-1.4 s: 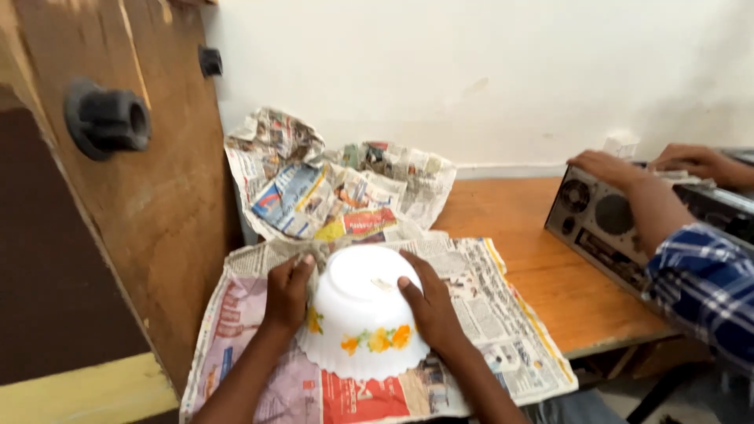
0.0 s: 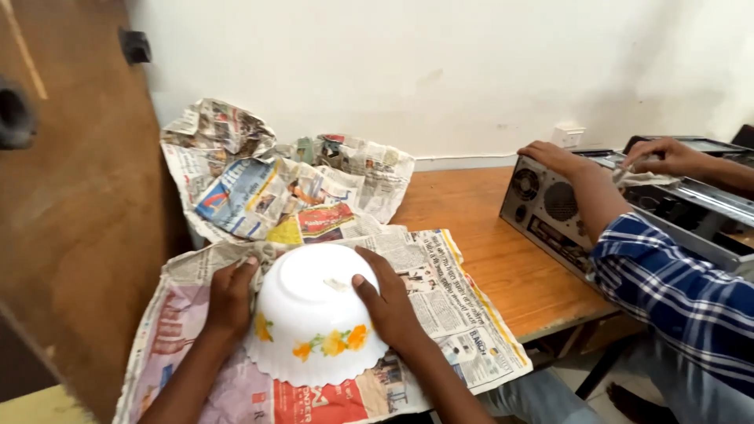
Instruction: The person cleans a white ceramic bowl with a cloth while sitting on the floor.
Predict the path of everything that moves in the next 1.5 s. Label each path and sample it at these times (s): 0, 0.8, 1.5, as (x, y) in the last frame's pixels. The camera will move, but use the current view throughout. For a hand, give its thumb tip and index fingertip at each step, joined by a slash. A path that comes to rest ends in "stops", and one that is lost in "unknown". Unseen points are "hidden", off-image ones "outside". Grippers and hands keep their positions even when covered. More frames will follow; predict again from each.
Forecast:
white ceramic bowl with yellow flowers: (316, 312) (321, 309) (312, 290)
small grey cloth: (252, 276) (257, 274) (291, 234)
left hand: (252, 259)/(269, 267) (254, 261)/(254, 286) (289, 227)/(288, 237)

